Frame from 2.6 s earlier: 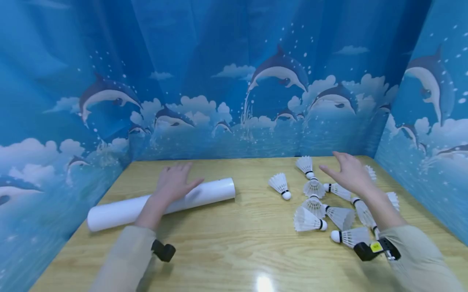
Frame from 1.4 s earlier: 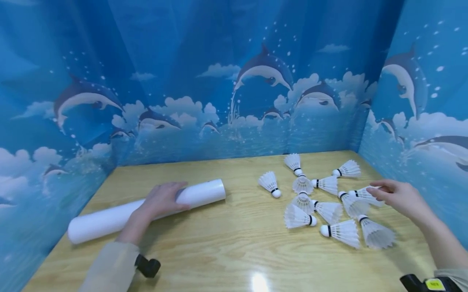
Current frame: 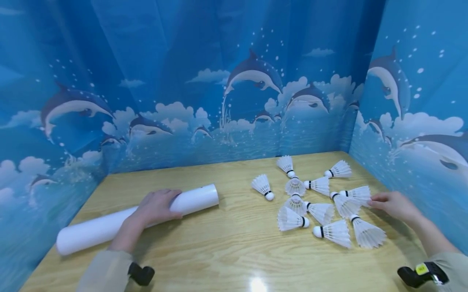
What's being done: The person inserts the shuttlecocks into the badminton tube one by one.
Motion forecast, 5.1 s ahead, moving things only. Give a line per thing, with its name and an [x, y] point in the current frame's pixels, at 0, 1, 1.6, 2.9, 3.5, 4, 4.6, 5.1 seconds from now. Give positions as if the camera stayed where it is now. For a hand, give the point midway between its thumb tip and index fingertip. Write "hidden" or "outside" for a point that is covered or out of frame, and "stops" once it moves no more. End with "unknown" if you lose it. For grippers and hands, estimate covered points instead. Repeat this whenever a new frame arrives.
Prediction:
white badminton tube: [138, 218] [139, 213] [150, 207] [165, 203] [168, 201] [171, 201] stops
white shuttlecock: [358, 195] [371, 191] [359, 182] [288, 175] [265, 176] [249, 176] [246, 179] [244, 179]
left hand: [181, 203] [180, 198] [187, 195] [200, 193] [202, 191] [205, 192] stops
right hand: [369, 201] [384, 190] [370, 181] [298, 175] [274, 174] [255, 175] [246, 180] [244, 181]

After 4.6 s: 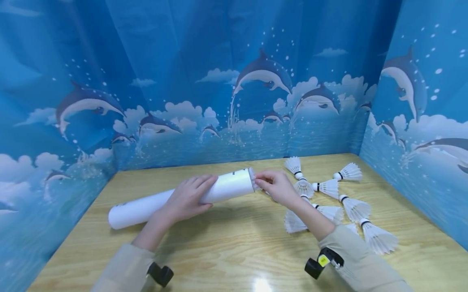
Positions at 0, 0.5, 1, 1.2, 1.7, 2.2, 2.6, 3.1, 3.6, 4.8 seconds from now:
right hand: [254, 181] [252, 181] [251, 183] [251, 183] [252, 184] [268, 185] [291, 186] [322, 191] [357, 202] [382, 235]

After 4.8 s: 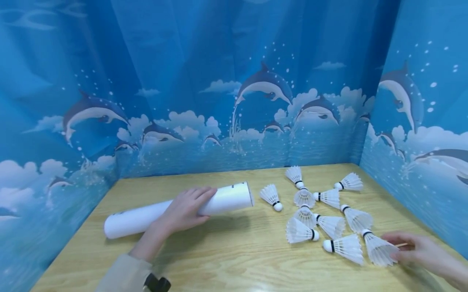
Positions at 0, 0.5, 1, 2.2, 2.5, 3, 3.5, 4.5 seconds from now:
white shuttlecock: [379, 248] [382, 245] hidden [325, 196] [309, 192] [284, 185] [263, 188] [257, 192]

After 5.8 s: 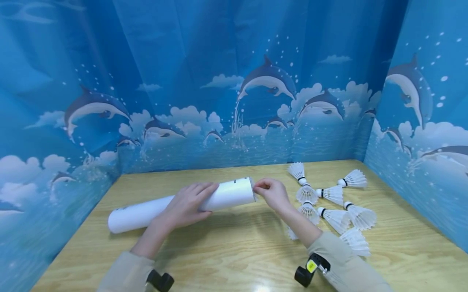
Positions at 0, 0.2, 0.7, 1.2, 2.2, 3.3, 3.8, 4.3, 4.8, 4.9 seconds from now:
right hand: [254, 189] [252, 189] [251, 188] [251, 188] [267, 193] [340, 211] [359, 227] [359, 238] [366, 229] [366, 229]

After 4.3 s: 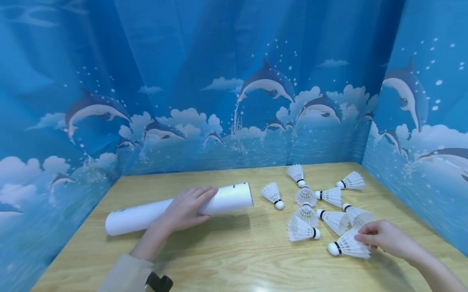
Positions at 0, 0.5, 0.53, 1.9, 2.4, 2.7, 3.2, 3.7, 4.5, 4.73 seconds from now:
white shuttlecock: [350, 245] [357, 237] [356, 235] [274, 191] [260, 192] [258, 193] [256, 194] [255, 194] hidden hidden
right hand: [357, 239] [364, 230] [364, 230] [282, 187] [265, 189] [259, 192] [255, 193] [254, 194] [252, 197] [252, 198]

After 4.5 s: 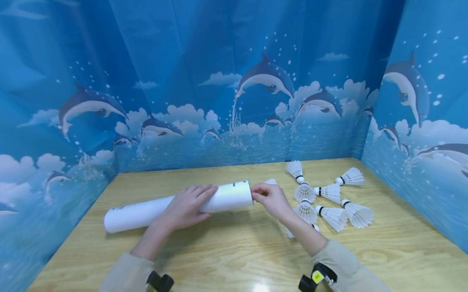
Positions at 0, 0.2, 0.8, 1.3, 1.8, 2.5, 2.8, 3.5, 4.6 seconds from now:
white shuttlecock: [290, 233] [290, 233] [290, 233] [290, 233] [290, 233] [290, 233] [305, 231] [309, 235] [293, 221]
right hand: [250, 194] [250, 196] [252, 196] [272, 196] [292, 204] [296, 221] [293, 221] [297, 224] [294, 207]

